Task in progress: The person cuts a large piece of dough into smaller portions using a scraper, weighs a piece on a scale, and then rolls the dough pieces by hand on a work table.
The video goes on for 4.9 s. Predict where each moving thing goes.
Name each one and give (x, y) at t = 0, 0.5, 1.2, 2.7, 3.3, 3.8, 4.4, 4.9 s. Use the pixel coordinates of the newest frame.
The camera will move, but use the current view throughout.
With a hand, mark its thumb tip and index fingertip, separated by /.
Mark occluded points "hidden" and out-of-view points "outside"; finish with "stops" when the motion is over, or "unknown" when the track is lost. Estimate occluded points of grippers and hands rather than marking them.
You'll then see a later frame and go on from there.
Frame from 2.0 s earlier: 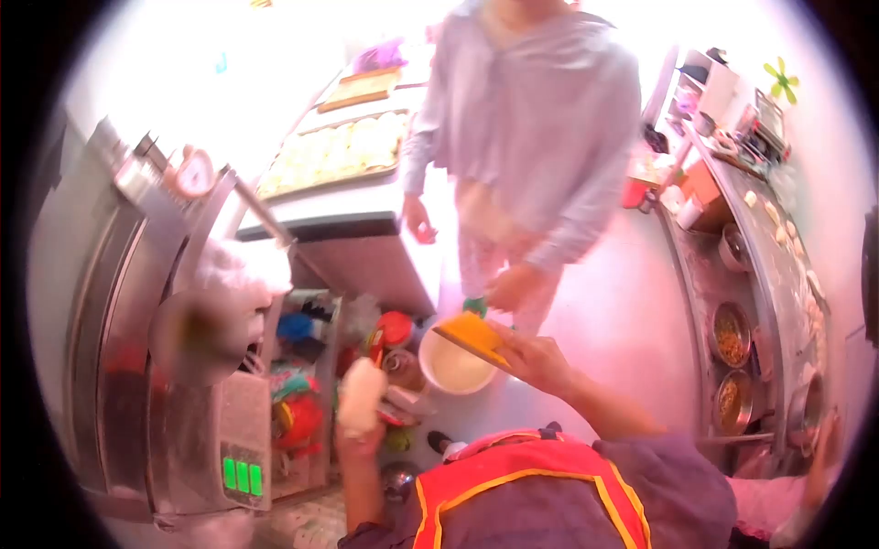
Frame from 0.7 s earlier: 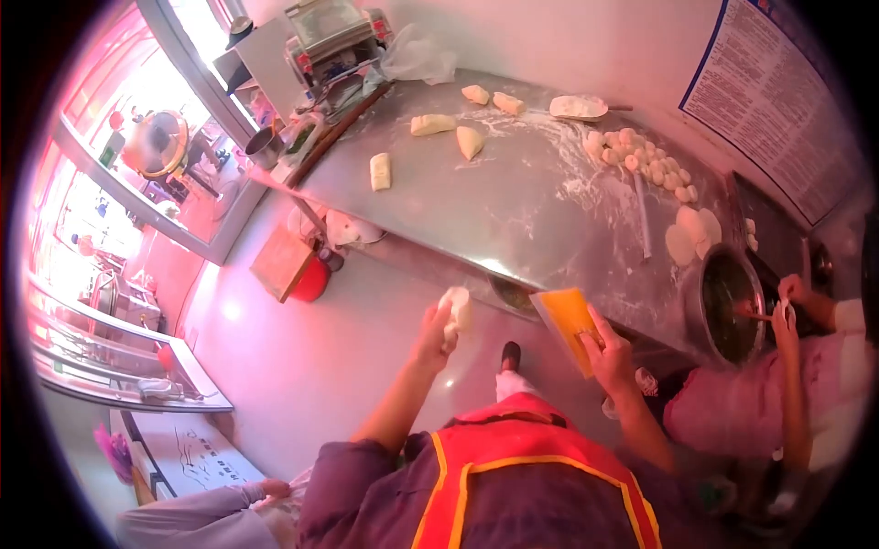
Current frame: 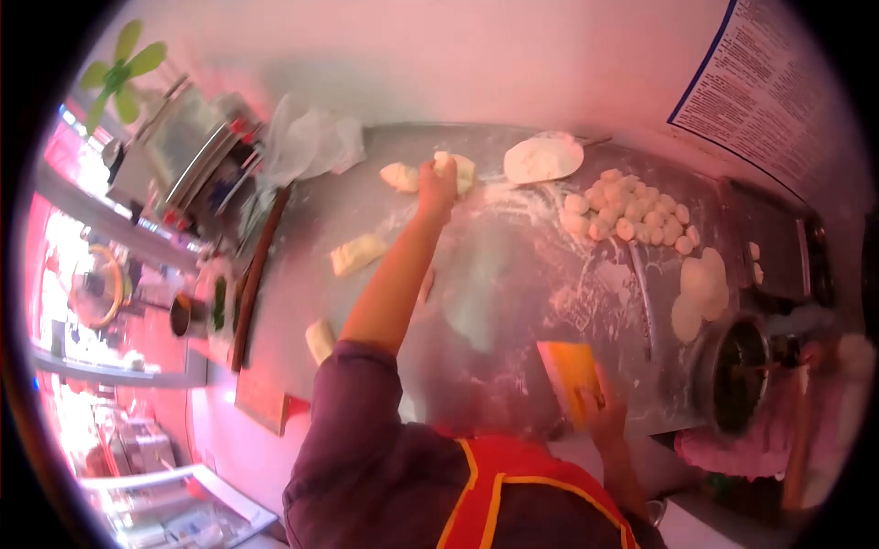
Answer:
yellow dough scraper: (571, 380) (566, 371) (531, 375) outside outside outside hidden hidden
oblong dough piece: (444, 162) (453, 147) (453, 147) hidden hidden hidden hidden hidden
wedge-shaped dough piece: (427, 284) (427, 284) (388, 264) outside hidden hidden hidden hidden
left hand: (454, 157)/(443, 158) (412, 168)/(419, 174) (375, 258)/(390, 253) outside unknown
right hand: (590, 389)/(599, 364) (575, 386)/(592, 364) (547, 390)/(560, 363) outside outside outside unknown

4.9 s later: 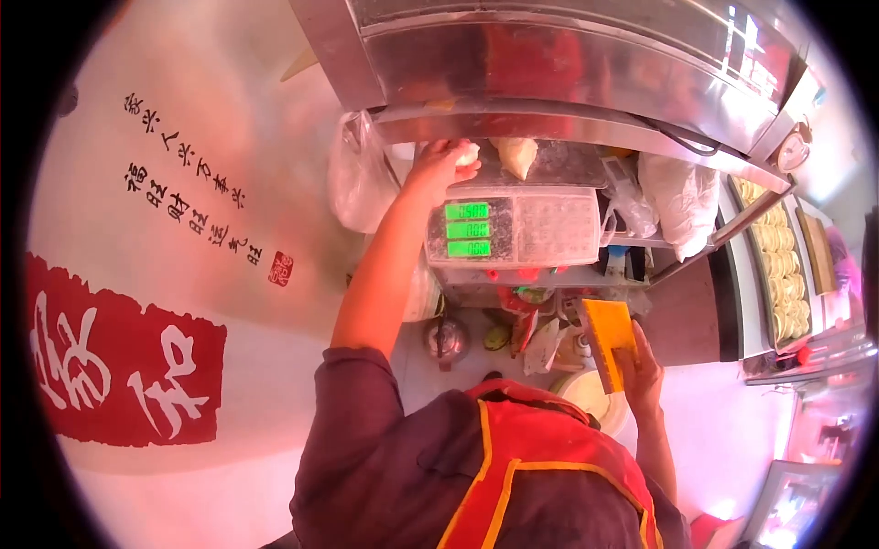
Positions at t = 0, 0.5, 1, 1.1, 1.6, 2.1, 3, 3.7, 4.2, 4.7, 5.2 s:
yellow dough scraper: (608, 343) (605, 232) (485, 151) (476, 150) (576, 185) (625, 282) (677, 354) outside outside hidden hidden
wedge-shaped dough piece: (516, 155) (515, 152) (512, 152) (511, 152) (506, 154) (506, 154) (508, 152) (636, 527) outside outside outside
left hand: (465, 142)/(466, 142) (506, 164)/(493, 147) (485, 171)/(481, 168) (485, 171)/(480, 169) (452, 171)/(456, 177) (420, 167)/(429, 174) (514, 154)/(512, 140) (640, 512)/(635, 523) outside outside unknown
right hand: (625, 352)/(636, 325) (635, 257)/(642, 217) (537, 187)/(498, 147) (526, 178)/(483, 138) (622, 206)/(592, 159) (655, 294)/(649, 256) (678, 380)/(692, 345) outside outside unknown

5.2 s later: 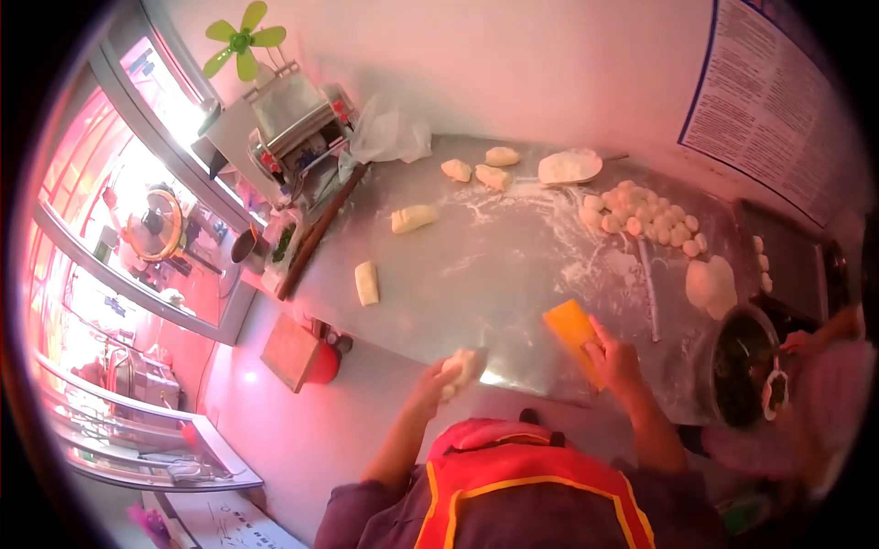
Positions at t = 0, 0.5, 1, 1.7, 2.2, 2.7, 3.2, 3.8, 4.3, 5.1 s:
yellow dough scraper: (577, 338) (530, 308) (508, 308) (495, 282) (481, 267) (516, 348) outside outside outside outside
wedge-shaped dough piece: (463, 369) (459, 202) (464, 194) (464, 194) (464, 194) (464, 194) hidden hidden hidden hidden
long dough piece: (413, 218) (413, 218) (423, 217) (471, 290) (473, 288) (435, 280) outside outside hidden hidden
left hand: (458, 367)/(462, 359) (460, 205)/(455, 196) (417, 227)/(417, 214) (453, 291)/(447, 284) (471, 288)/(460, 283) (424, 274)/(421, 262) outside outside unknown
right hand: (589, 346)/(592, 319) (543, 316)/(555, 294) (521, 317)/(534, 295) (500, 310)/(506, 281) (484, 303)/(487, 267) (511, 384)/(532, 359) outside outside outside outside

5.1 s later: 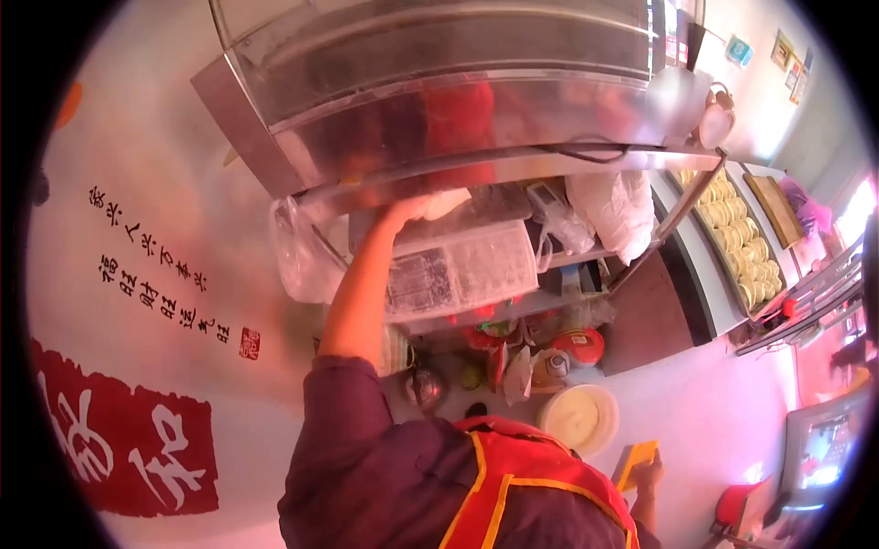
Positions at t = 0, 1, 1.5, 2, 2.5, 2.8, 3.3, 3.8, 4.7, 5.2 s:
yellow dough scraper: (636, 465) (629, 400) (506, 256) (387, 213) (457, 220) (514, 270) (490, 252) (405, 215) (505, 268) (555, 315)
long dough piece: (442, 203) (437, 203) (436, 207) (429, 208) (424, 212) (424, 212) (424, 212) (432, 211) (420, 213) (420, 213)
bunch of dough scraps: hidden hidden hidden hidden (401, 237) (372, 293) (364, 267) (398, 215) (365, 261) (373, 240)
left hand: (433, 191)/(420, 183) (404, 197)/(393, 193) (411, 214)/(410, 199) (417, 227)/(408, 227) (394, 237)/(390, 237) (359, 282)/(368, 274) (367, 248)/(374, 245) (416, 221)/(404, 215) (361, 245)/(367, 237) (377, 211)/(380, 215)
right hand: (642, 463)/(657, 449) (642, 393)/(651, 375) (546, 282)/(532, 245) (434, 229)/(393, 203) (504, 229)/(454, 199) (551, 290)/(525, 245) (536, 263)/(503, 224) (472, 238)/(420, 212) (543, 278)/(508, 239) (581, 320)/(568, 281)

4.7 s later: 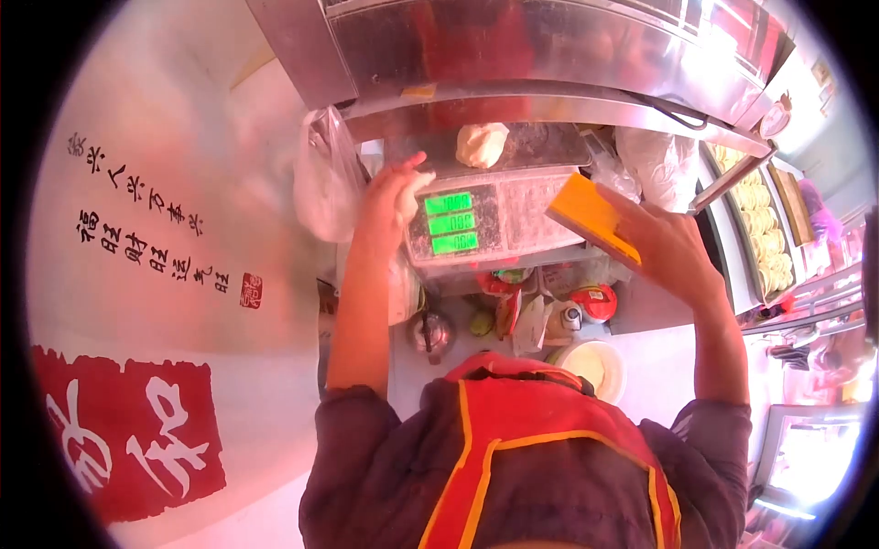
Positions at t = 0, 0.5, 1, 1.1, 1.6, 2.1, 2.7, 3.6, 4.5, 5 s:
yellow dough scraper: (593, 218) (629, 275) (665, 300) (662, 310) (699, 399) (657, 542) outside outside outside outside
long dough piece: (481, 144) (481, 144) (492, 146) (496, 146) (534, 172) (677, 505) outside outside outside outside
bunch of dough scraps: (412, 195) (422, 169) hidden hidden hidden hidden outside outside outside outside
left hand: (409, 175)/(415, 166) (432, 136)/(432, 142) (470, 151)/(491, 122) (487, 158)/(505, 130) (502, 164)/(504, 145) (663, 531)/(682, 515) outside outside outside outside
right hand: (629, 235)/(604, 187) (652, 284)/(648, 241) (662, 330)/(676, 283) (660, 340)/(676, 293) (687, 422)/(713, 389) (662, 547)/(671, 531) outside outside outside outside

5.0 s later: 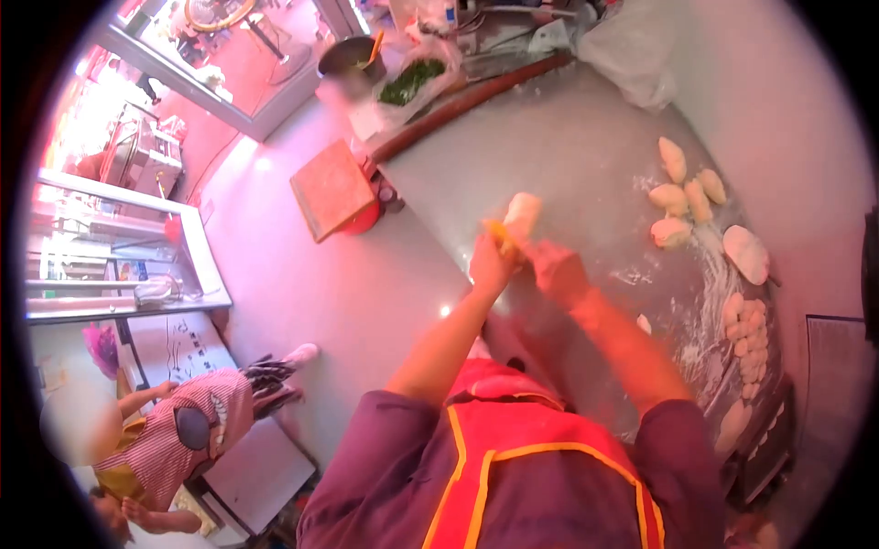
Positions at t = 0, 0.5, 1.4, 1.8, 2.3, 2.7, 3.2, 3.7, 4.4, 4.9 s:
yellow dough scraper: (500, 235) (650, 308) (591, 346) (458, 502) outside outside outside outside stops
short thick dough log: (521, 217) (522, 218) (424, 397) (415, 516) outside outside outside outside stops
bunch of dough scraps: (542, 266) (587, 271) (584, 266) (584, 266) (584, 266) hidden hidden hidden hidden hidden
left hand: (515, 249)/(502, 245) (592, 267)/(581, 249) (399, 385)/(428, 374) (397, 517)/(403, 507) outside outside outside outside outside outside
right hand: (542, 259)/(516, 231) (661, 325)/(682, 297) (603, 360)/(617, 331) (472, 499)/(455, 485) outside outside outside outside outside outside

